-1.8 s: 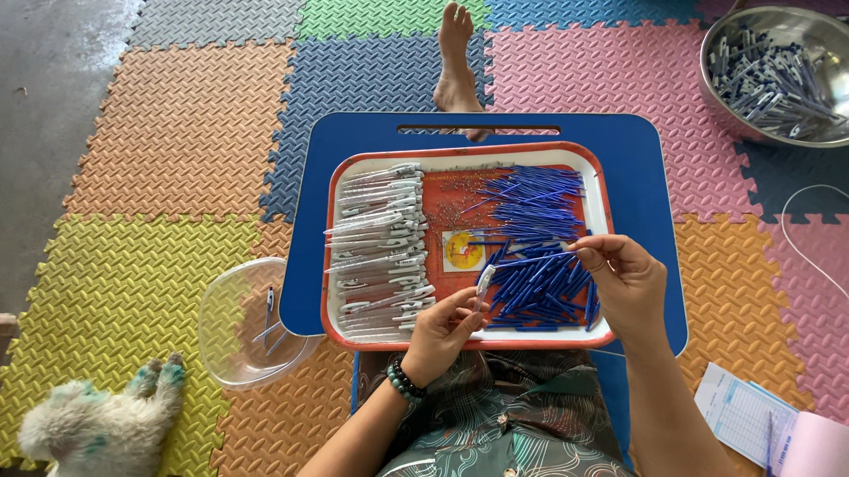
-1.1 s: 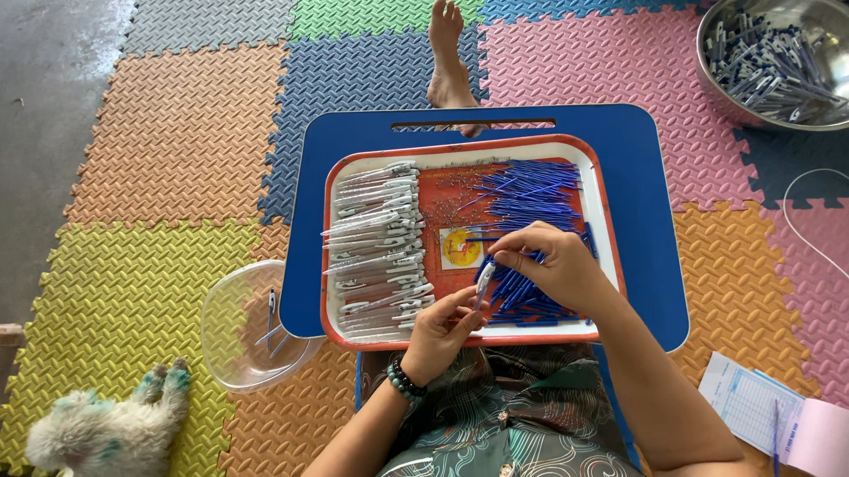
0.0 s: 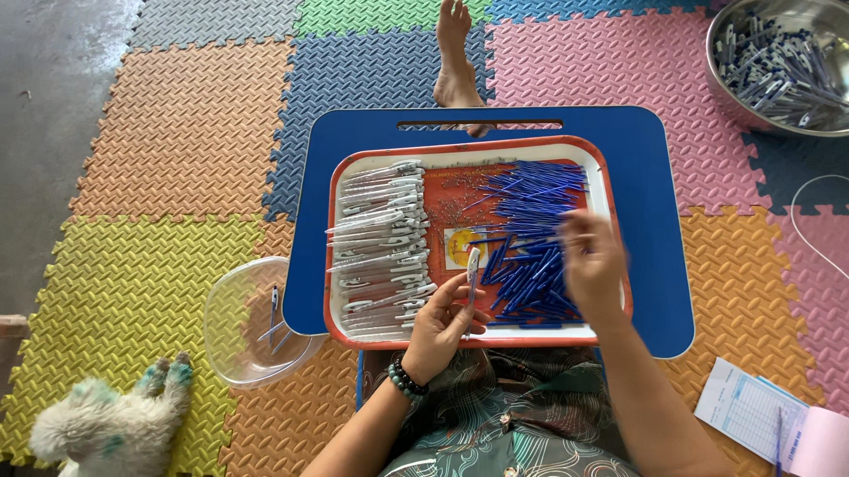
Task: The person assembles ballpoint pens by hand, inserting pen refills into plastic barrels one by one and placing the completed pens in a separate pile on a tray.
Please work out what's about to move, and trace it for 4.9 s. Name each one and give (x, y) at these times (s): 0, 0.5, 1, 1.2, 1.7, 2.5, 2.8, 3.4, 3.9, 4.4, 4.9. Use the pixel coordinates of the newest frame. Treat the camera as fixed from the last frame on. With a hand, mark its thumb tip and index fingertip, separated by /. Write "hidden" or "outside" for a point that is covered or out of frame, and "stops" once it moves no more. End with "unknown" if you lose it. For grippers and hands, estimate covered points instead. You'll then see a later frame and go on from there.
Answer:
white and clear pen barrel: (472, 272) (484, 283) (492, 287) (493, 288) (492, 287) (493, 289) (495, 287) stops
blue pen plunger: hidden (526, 248) (512, 256) (517, 252) (506, 254) stops
left hand: (469, 308)/(468, 276) (480, 314)/(482, 283) (483, 316)/(488, 286) stops
right hand: (568, 229)/(562, 217) (524, 246)/(525, 243) (520, 252)/(520, 247) (521, 251)/(521, 240) (504, 265)/(506, 226) (508, 264)/(509, 226) (509, 263)/(511, 226) (507, 264)/(509, 227) (509, 263)/(510, 227) (509, 250)/(510, 218) (517, 243)/(510, 229)

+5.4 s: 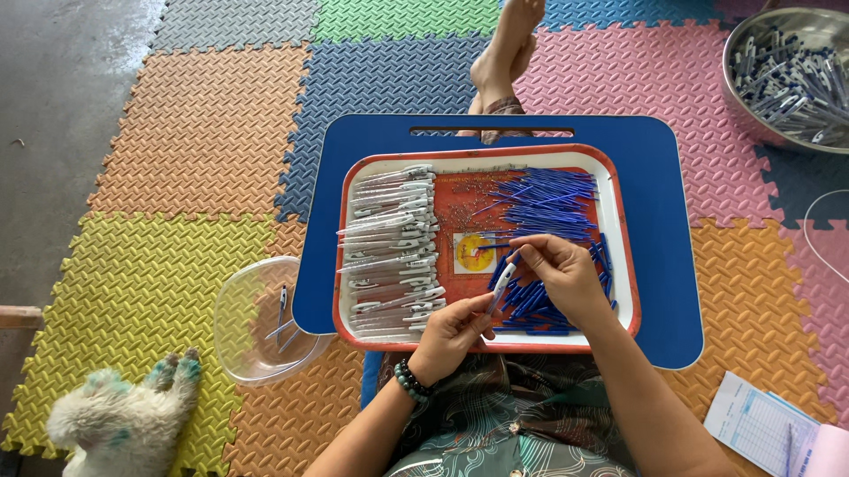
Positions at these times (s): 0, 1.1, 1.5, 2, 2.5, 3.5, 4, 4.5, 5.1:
white and clear pen barrel: (503, 284) (499, 281) (287, 242) (268, 292) (280, 308) stops
blue pen plunger: (515, 256) (511, 256) (278, 217) hidden hidden hidden hidden hidden hidden
left hand: (490, 316)/(495, 295) (486, 314)/(493, 295) (308, 276)/(297, 260) (261, 300)/(246, 282) (398, 308)/(399, 289) (488, 318)/(499, 313) stops
right hand: (523, 246)/(511, 244) (521, 253)/(510, 238) (493, 263)/(491, 259) (463, 260)/(473, 255) (482, 310)/(475, 298) (512, 294)/(514, 278) (516, 290)/(517, 274) (512, 290)/(514, 275) (513, 292)/(508, 284)

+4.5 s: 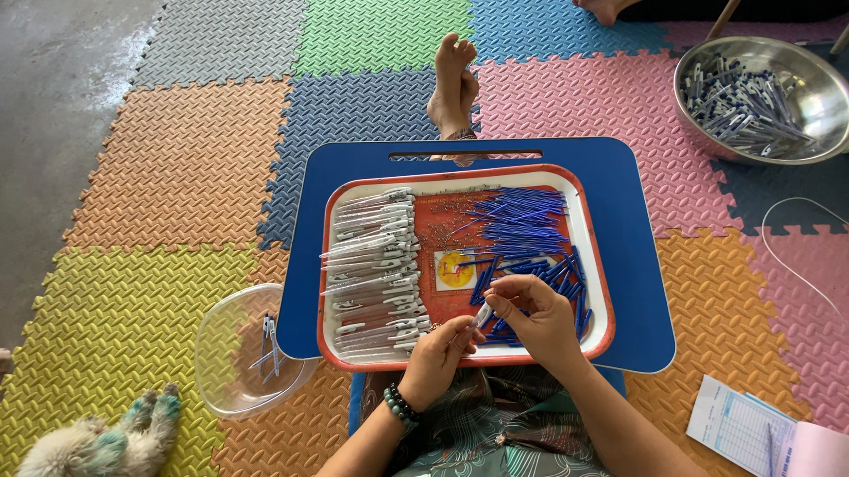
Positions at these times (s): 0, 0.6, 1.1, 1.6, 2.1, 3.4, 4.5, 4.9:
white and clear pen barrel: (480, 319) (478, 319) (476, 310) (475, 310) (473, 307) (458, 294) (470, 300) (474, 301)
thin blue ink refill: hidden hidden hidden (525, 239) (530, 258) hidden hidden hidden
blue pen plunger: hidden hidden hidden hidden hidden hidden (484, 306) (498, 281)
left hand: (468, 333)/(478, 325) (467, 332)/(479, 326) (464, 331)/(473, 321) (463, 331)/(474, 322) (462, 328)/(473, 318) (449, 320)/(461, 300) (456, 324)/(469, 306) (458, 326)/(472, 308)
right hand: (492, 303)/(492, 288) (492, 305)/(487, 298) (537, 249)/(538, 236) (543, 241)/(545, 238) (564, 233)/(575, 228) (512, 277)/(516, 275) (480, 318)/(478, 304) (510, 281)/(513, 276)

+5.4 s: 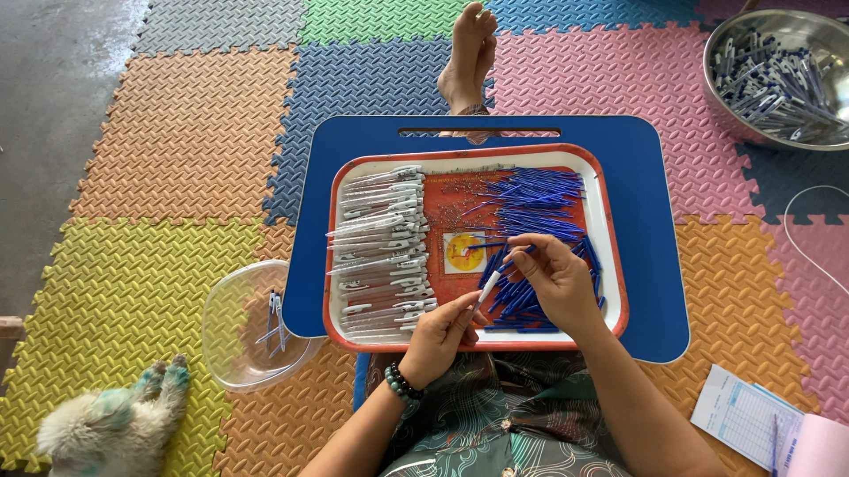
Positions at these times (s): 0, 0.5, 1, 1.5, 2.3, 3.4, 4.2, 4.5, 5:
white and clear pen barrel: (487, 289) (486, 287) (484, 286) (481, 284) (480, 286) (481, 289) (478, 283) (474, 282) (363, 267)
blue pen plunger: (508, 261) (504, 255) (504, 252) (495, 261) (494, 262) (496, 269) (489, 261) (483, 260) (360, 243)
left hand: (469, 313)/(482, 294) (469, 312)/(482, 294) (467, 311)/(480, 293) (463, 311)/(475, 293) (462, 312)/(476, 294) (463, 314)/(476, 298) (462, 309)/(475, 292) (459, 309)/(471, 292) (357, 279)/(372, 268)
right hand: (517, 255)/(512, 242) (504, 267)/(508, 221) (497, 267)/(501, 223) (502, 246)/(497, 239) (502, 249)/(492, 250) (496, 265)/(488, 266) (493, 260)/(491, 264) (487, 264)/(481, 265) (458, 244)/(458, 245)

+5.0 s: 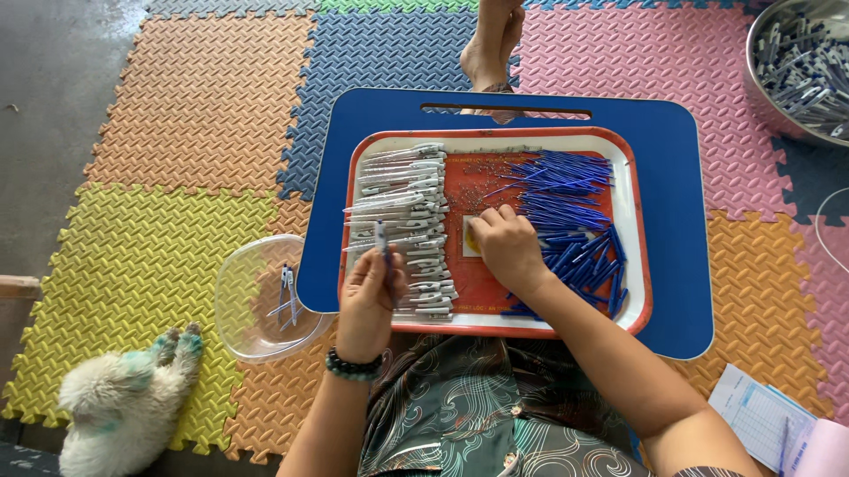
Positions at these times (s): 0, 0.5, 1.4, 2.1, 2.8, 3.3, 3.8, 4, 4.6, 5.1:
white and clear pen barrel: (382, 248) (280, 263) hidden hidden hidden hidden hidden hidden hidden hidden
blue pen plunger: (379, 223) (278, 240) hidden hidden hidden hidden hidden hidden hidden hidden
white and clear pen barrel: hidden hidden hidden hidden hidden (453, 292) (499, 302) (501, 300) (486, 282) (485, 278)
left hand: (375, 260)/(390, 249) (281, 273)/(284, 272) (418, 264)/(418, 239) (408, 260)/(408, 239) (407, 260)/(412, 246) (463, 294)/(459, 288) (503, 310)/(505, 287) (502, 309)/(506, 289) (491, 296)/(493, 278) (491, 295)/(495, 279)
right hand: (478, 229)/(478, 230) (467, 227)/(469, 222) (497, 323)/(486, 312) (498, 324)/(488, 312) (498, 326)/(488, 312) (514, 304)/(510, 286) (516, 298)/(518, 271) (519, 298)/(515, 283) (597, 231)/(598, 222) (605, 226)/(607, 225)

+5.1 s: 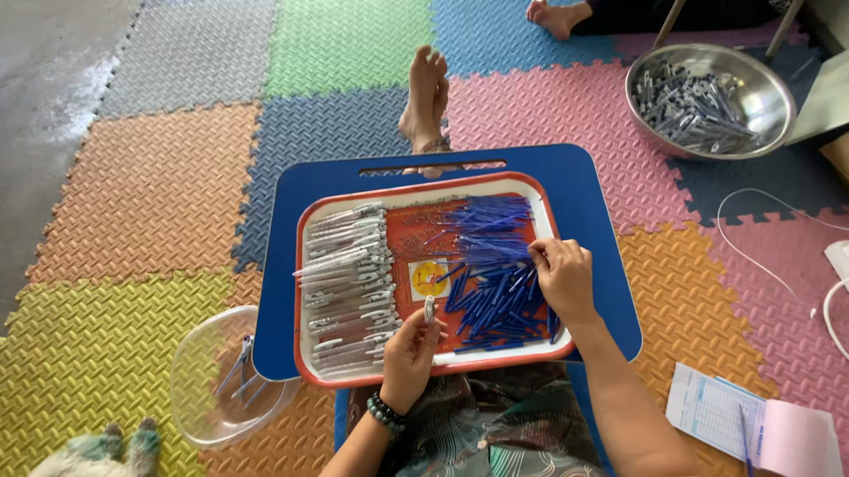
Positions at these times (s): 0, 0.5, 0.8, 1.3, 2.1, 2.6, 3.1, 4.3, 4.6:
thin blue ink refill: (504, 244) (508, 241) (508, 244) (509, 253) (527, 265) (519, 277) (528, 280) (521, 291) (519, 264)
right hand: (531, 252)/(532, 251) (537, 250)/(538, 248) (537, 252)/(538, 242) (541, 247)/(536, 252) (530, 259)/(531, 244) (528, 255)/(521, 238) (536, 257)/(523, 244) (520, 274)/(515, 253) (514, 266)/(521, 232)

